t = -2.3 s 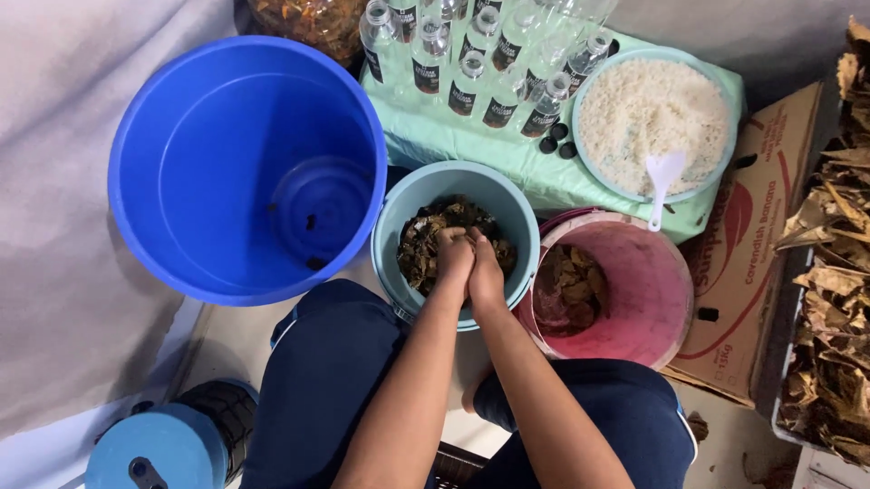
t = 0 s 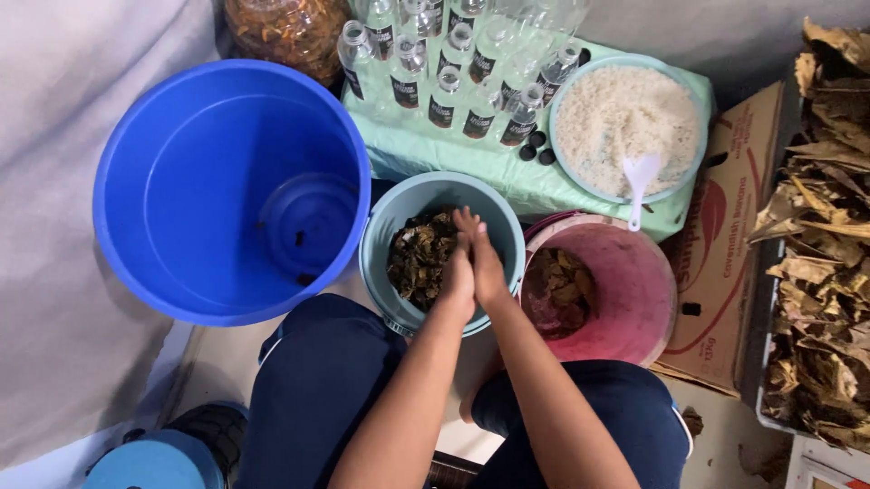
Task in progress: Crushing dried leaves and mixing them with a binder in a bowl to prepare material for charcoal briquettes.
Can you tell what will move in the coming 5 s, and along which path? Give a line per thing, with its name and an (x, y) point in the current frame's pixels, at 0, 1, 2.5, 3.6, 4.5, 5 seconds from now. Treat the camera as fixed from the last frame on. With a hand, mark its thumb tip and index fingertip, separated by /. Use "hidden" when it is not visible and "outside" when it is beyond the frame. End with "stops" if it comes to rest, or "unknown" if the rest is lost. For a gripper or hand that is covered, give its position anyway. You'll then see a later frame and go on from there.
bunch of dried tan leaves: hidden hidden (823, 213) (501, 254) (496, 288) (503, 272)
left hand: (463, 238)/(474, 233) (448, 255)/(449, 256) (486, 251)/(487, 252) (490, 244)/(485, 258) (508, 243)/(497, 262) (505, 244)/(512, 246)
right hand: (456, 242)/(447, 241) (506, 237)/(503, 239) (789, 251)/(802, 249) outside (828, 235)/(834, 223) (526, 281)/(528, 271)

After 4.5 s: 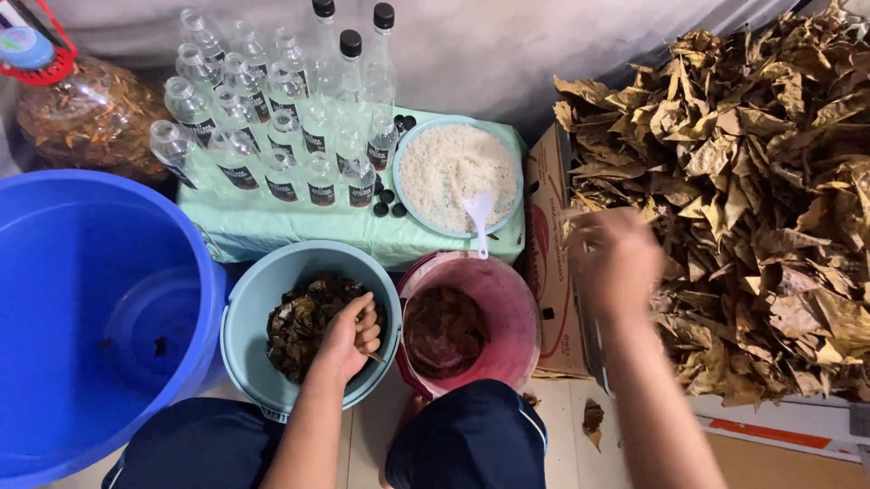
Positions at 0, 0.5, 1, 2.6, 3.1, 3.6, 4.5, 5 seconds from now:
bunch of dried tan leaves: (367, 340) (364, 324) (364, 334) (331, 305) (345, 297) (330, 308) (348, 309) (313, 318)
left hand: (369, 295)/(362, 315) (364, 297)/(371, 297) (343, 292)/(348, 311) (299, 285)/(313, 291) (311, 270)/(332, 282) (318, 298)/(318, 274) (330, 288)/(355, 292) (280, 294)/(317, 298)
right hand: (586, 233)/(585, 223) (382, 327)/(381, 318) (664, 230)/(691, 203) unknown

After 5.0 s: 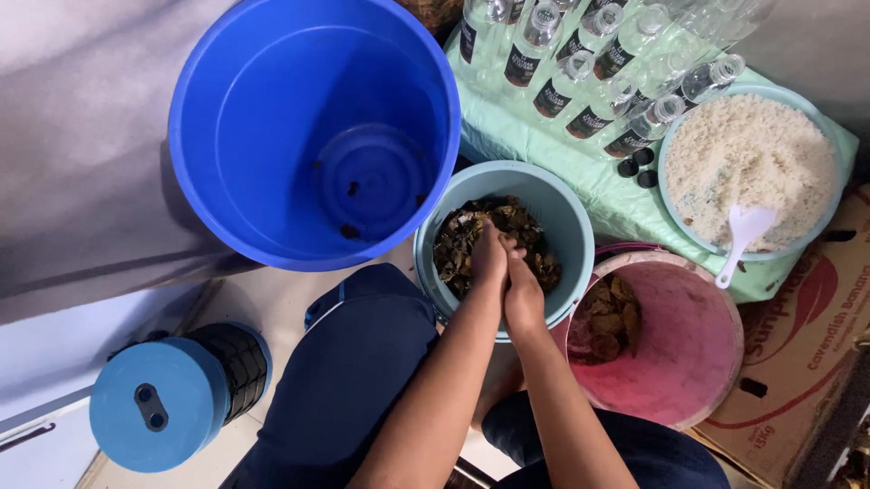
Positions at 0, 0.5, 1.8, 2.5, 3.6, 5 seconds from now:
left hand: (492, 216)/(516, 239) (547, 211)/(542, 211) (560, 249)/(557, 238) (537, 270)/(536, 266) (522, 278)/(522, 272) (522, 283)/(530, 283)
right hand: (520, 257)/(516, 240) (543, 254)/(546, 221) (476, 281)/(469, 282) (520, 279)/(513, 290) (659, 292)/(656, 295) outside

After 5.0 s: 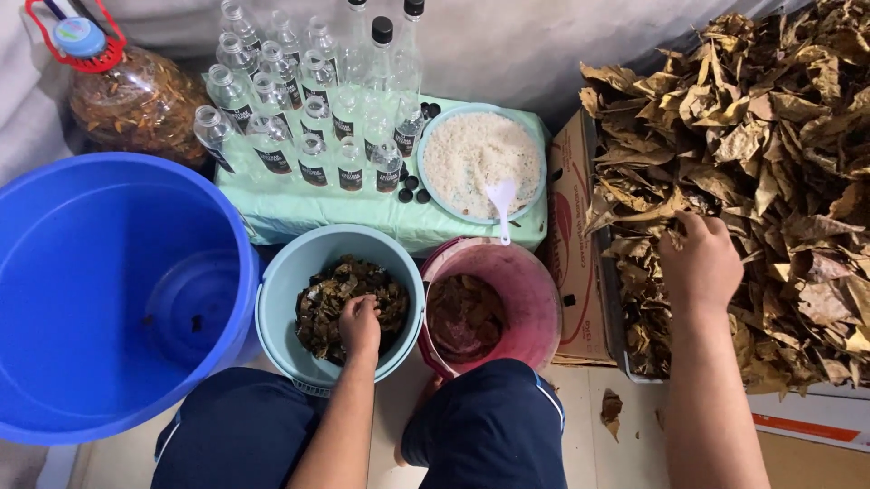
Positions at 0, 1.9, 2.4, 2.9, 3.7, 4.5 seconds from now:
left hand: (368, 303)/(376, 300) (344, 292)/(359, 302) (345, 292)/(356, 298) (375, 307)/(371, 292) (376, 289)/(388, 313) (389, 274)/(414, 289)

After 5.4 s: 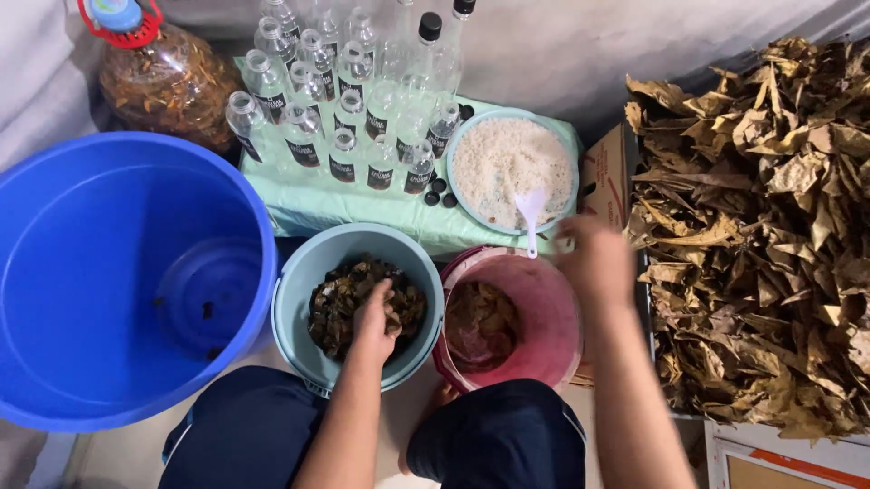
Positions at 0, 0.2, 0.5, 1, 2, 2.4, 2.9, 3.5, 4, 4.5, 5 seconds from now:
bunch of dried brown leaves: (390, 318) (400, 321) (396, 326) (401, 322) (386, 278) (370, 291) (385, 274) (384, 284) (383, 292) hidden hidden
left hand: (387, 282)/(392, 297) (404, 297)/(405, 290) (399, 305)/(398, 291) (398, 307)/(400, 290) (384, 243)/(398, 249) (330, 257)/(355, 266) (381, 270)/(370, 243) (346, 239)/(337, 230) (359, 262)/(376, 260) (375, 256)/(395, 262) (347, 245)/(349, 237)
right hand: (553, 250)/(559, 232) (679, 204)/(686, 196) (680, 189)/(721, 188) (718, 198)/(730, 187) (379, 279)/(382, 274) (387, 278)/(379, 273) (393, 255)/(387, 248) (382, 269)/(364, 268) (392, 264)/(384, 250) (379, 246)/(365, 227) (366, 265)/(353, 244)

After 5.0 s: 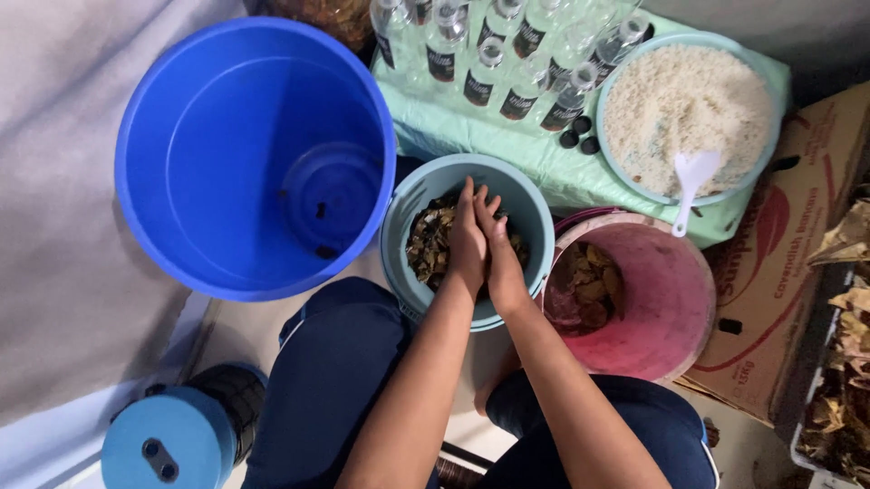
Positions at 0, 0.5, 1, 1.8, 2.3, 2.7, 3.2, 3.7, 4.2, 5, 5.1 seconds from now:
narrow pale dried leaf: hidden hidden hidden hidden outside outside (670, 220) (496, 234) (509, 263) (501, 277) (501, 276)
small pointed brown dried leaf: hidden hidden hidden hidden hidden hidden (760, 183) (760, 183) (730, 172) (743, 170) (745, 166)
left hand: (467, 191)/(467, 181) (477, 207)/(486, 202) (486, 235)/(487, 235) (486, 241)/(492, 241) (488, 243)/(495, 242) (493, 244)/(501, 242) (532, 222)/(551, 237) (487, 219)/(497, 209) (499, 215)/(494, 241) (497, 214)/(500, 242) (497, 214)/(501, 239)
right hand: (490, 221)/(476, 192) (497, 218)/(516, 193) (572, 217)/(584, 199) outside outside outside (655, 286)/(665, 273) (570, 263)/(568, 248) (692, 185)/(724, 194) (707, 184)/(717, 187) (714, 185)/(720, 189)

